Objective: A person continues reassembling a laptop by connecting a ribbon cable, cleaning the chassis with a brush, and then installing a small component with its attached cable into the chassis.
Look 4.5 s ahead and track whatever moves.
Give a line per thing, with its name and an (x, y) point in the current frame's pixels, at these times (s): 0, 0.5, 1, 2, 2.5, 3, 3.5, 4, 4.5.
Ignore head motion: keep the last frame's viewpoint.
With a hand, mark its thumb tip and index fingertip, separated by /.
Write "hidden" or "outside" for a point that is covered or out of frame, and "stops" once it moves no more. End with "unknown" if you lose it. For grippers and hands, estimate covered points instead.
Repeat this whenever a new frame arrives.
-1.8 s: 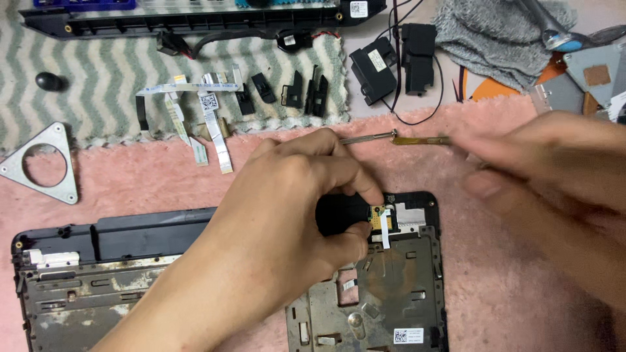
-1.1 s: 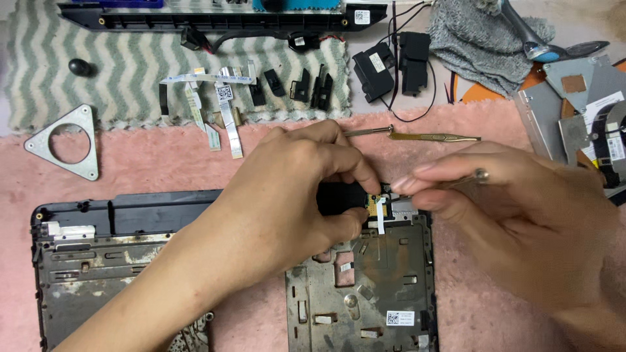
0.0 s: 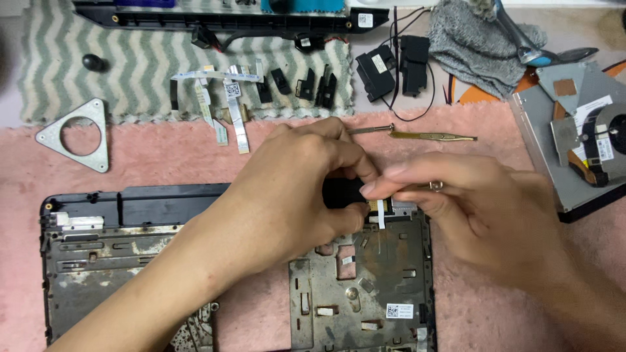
small silver precision screwdriver: (413, 188) (401, 186) (401, 188) hidden hidden (482, 170) (434, 191) (425, 197) (419, 200)
left hand: (351, 219)/(376, 190) (353, 215)/(376, 193) (357, 215)/(377, 192) (364, 213)/(380, 194) (367, 220)/(378, 191) (357, 218)/(377, 191) (364, 231)/(375, 194) stops
right hand: (410, 182)/(390, 171) (398, 178)/(415, 171) (392, 190)/(402, 155) (394, 197)/(390, 185) (389, 196)/(393, 190) (482, 173)/(433, 164) (416, 180)/(422, 183) (421, 176)/(421, 189) (427, 173)/(414, 190)

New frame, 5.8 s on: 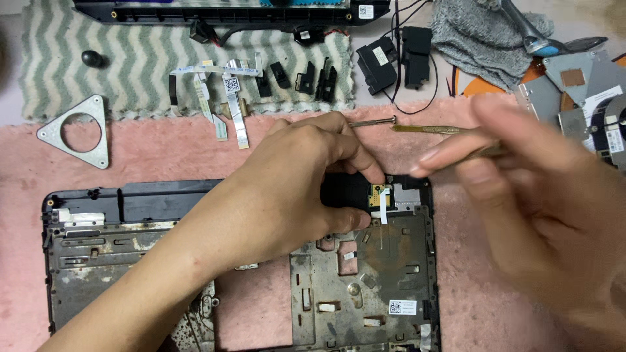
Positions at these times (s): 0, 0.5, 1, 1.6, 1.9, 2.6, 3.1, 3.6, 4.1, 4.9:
small silver precision screwdriver: (469, 156) hidden hidden (460, 164) (429, 187) (417, 192) (412, 190) (410, 191) (413, 187) (418, 176)
left hand: (365, 227)/(375, 187) (376, 196)/(380, 193) (376, 194)/(379, 192) (376, 198)/(383, 188) stops
right hand: (475, 165)/(486, 98) (400, 193)/(392, 154) (398, 196)/(390, 153) (469, 156)/(479, 143) (441, 180)/(457, 172) (425, 180)/(433, 185) (411, 201)/(417, 177) (454, 178)/(421, 185) (401, 192)/(437, 165) (433, 166)/(424, 147)

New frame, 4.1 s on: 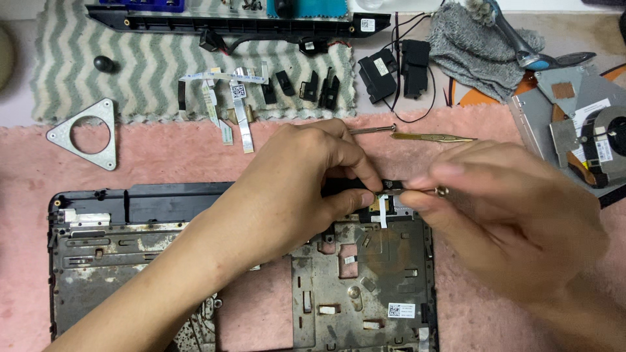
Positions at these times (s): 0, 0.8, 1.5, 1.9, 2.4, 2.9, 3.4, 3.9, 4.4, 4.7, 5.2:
small silver precision screwdriver: (413, 192) (418, 180) (420, 186) (413, 182) (420, 175) (458, 194) stops
blue and grey toothbrush: (528, 58) (528, 58) (528, 58) (528, 58) (528, 58) (528, 58) (541, 41) outside (617, 213) (519, 117) (579, 132)
left hand: (372, 203)/(380, 196) (374, 204)/(380, 195) (372, 203)/(380, 194) (372, 204)/(380, 195) (370, 201)/(377, 182) (389, 199)/(377, 193) (364, 242)/(370, 198) (342, 346)/(341, 302) (358, 343)/(334, 294) stops
right hand: (401, 195)/(436, 169) (432, 170)/(425, 152) (401, 191)/(423, 155) (405, 174)/(399, 163) (402, 183)/(421, 167) (478, 120)/(476, 97) (512, 36)/(526, 17) (552, 104)/(546, 81) (618, 182)/(532, 184) (534, 158)/(490, 164) (515, 189)/(507, 177)

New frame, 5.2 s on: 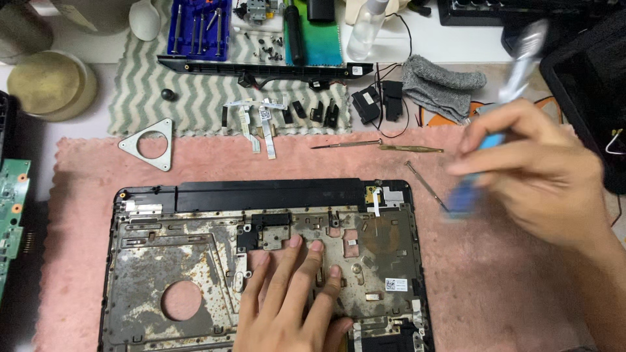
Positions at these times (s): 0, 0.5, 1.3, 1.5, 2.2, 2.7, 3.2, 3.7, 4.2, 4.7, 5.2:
blue and grey toothbrush: (494, 132) (470, 137) (495, 143) (485, 150) (475, 117) (504, 183) (504, 197) (496, 270) (504, 351) (462, 331) (426, 313)
left hand: (357, 310)/(337, 275) (355, 310)/(338, 276) (250, 328)/(239, 307) outside/(250, 324) (274, 351)/(265, 325) outside/(266, 324) outside/(267, 320) outside/(262, 319) outside/(257, 319) outside/(267, 321) outside/(267, 325)
right hand: (462, 173)/(455, 164) (453, 148)/(452, 135) (459, 187)/(447, 179) (433, 181)/(421, 173) (422, 158)/(415, 155) (439, 190)/(436, 185) (434, 207)/(432, 202) (450, 302)/(443, 313) outside outside outside

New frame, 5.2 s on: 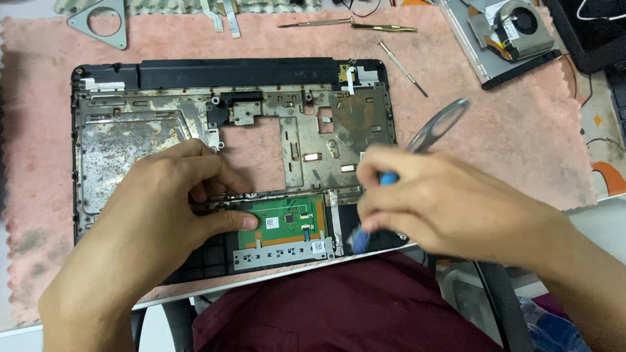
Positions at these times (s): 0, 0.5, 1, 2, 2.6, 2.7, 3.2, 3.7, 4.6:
blue and grey toothbrush: (401, 171) (442, 199) (504, 247) (520, 216) (295, 150) (254, 137) (123, 164) (120, 12) (332, 19)
left hand: (253, 231)/(248, 196) (253, 230)/(248, 194) (253, 233)/(244, 197) (243, 225)/(241, 195) (102, 342)/(96, 322) (116, 343)/(101, 328) (129, 298)/(119, 284) (144, 283)/(149, 280) (106, 228)/(75, 187)
right hand: (368, 223)/(374, 230) (403, 240)/(410, 253) (435, 246)/(437, 248) (472, 222)/(468, 217) (243, 198)/(248, 194) (199, 193)/(197, 183) (66, 245)/(78, 238) (83, 75)/(95, 85) (317, 34)/(303, 13)

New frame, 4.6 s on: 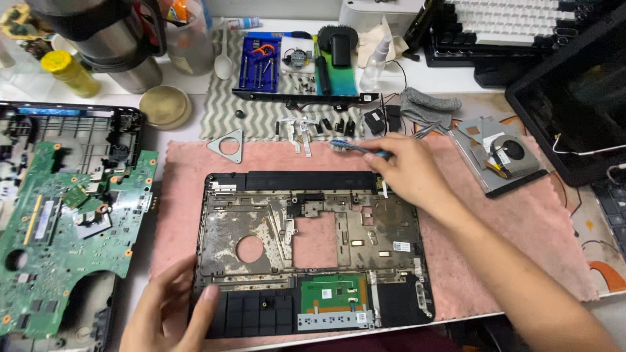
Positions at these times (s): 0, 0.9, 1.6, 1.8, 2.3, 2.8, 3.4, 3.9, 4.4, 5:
blue and grey toothbrush: (377, 151) (381, 152) (381, 152) (381, 152) (381, 152) (390, 144) (359, 178) (263, 154) (277, 158) (306, 166)
black laptop palmrest chassis: (309, 250) (302, 254) (364, 229) (348, 243) (319, 267) (316, 279) (328, 273) (323, 260) (320, 263) (318, 262)
left hand: (214, 291)/(198, 259) (194, 257)/(174, 222) (113, 227)/(205, 172) (193, 238)/(188, 245) (191, 268)/(206, 254) (185, 283)/(192, 288) (207, 266)/(215, 247) (210, 268)/(221, 241) stops
right hand: (367, 162)/(357, 147) (428, 223)/(423, 191) outside/(576, 281) outside/(537, 290) (447, 152)/(436, 153) (381, 158)/(379, 146) (342, 207)/(315, 196) (243, 182)/(236, 182) (252, 187)/(244, 194) (283, 177)/(273, 183)

